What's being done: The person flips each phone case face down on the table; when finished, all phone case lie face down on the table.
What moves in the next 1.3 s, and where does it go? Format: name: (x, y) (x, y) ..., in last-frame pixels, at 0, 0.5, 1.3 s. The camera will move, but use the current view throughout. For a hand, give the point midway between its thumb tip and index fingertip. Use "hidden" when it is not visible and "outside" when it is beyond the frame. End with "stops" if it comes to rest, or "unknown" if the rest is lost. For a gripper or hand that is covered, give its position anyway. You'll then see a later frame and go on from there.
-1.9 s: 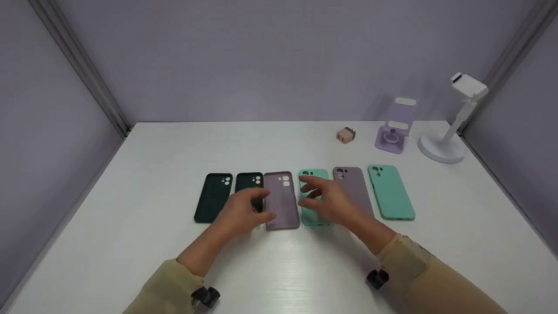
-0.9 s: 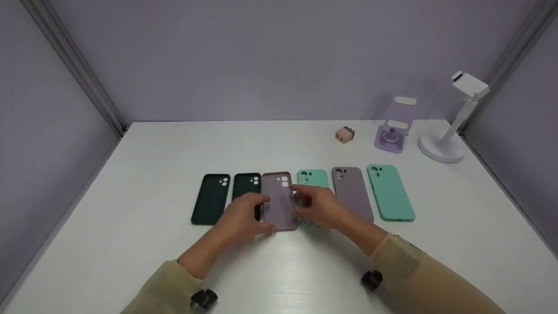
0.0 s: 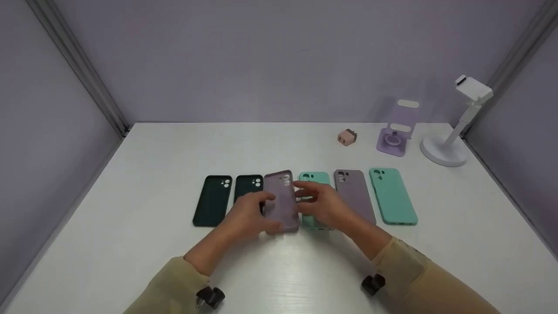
left hand: (280, 209) (283, 201) (286, 199)

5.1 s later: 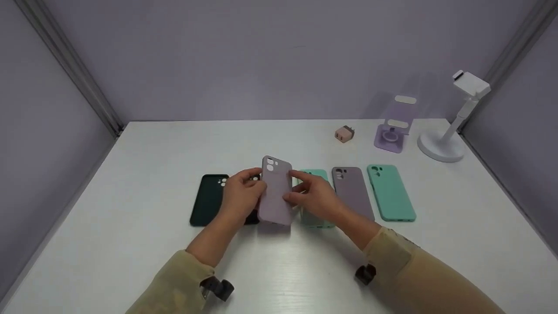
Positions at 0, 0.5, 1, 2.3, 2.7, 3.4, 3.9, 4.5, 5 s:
left hand: (264, 175) (266, 182) (267, 184) (262, 183) (241, 180) (239, 192) (241, 196) stops
right hand: (287, 181) (288, 183) (290, 185) (290, 186) (280, 185) (257, 192) (255, 195) (257, 185) (258, 185)

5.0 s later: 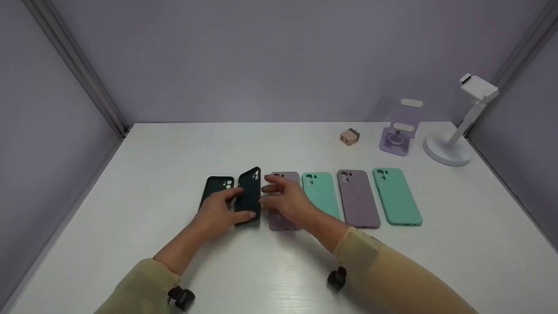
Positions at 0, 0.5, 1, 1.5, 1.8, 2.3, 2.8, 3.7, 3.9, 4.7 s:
left hand: (249, 198) (249, 196) (252, 191) (254, 191) (254, 190) (249, 186) (242, 179) (239, 184) (239, 186) (240, 191)

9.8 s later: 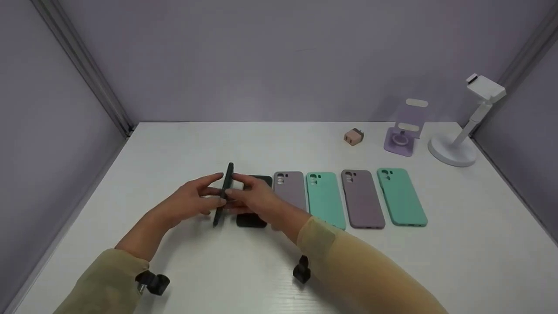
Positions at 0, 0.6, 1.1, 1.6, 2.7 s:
dark green phone case: (224, 194) (219, 195) (215, 187) (219, 187) (220, 198)
left hand: (225, 186) (219, 181) (209, 173) (210, 177) (211, 188)

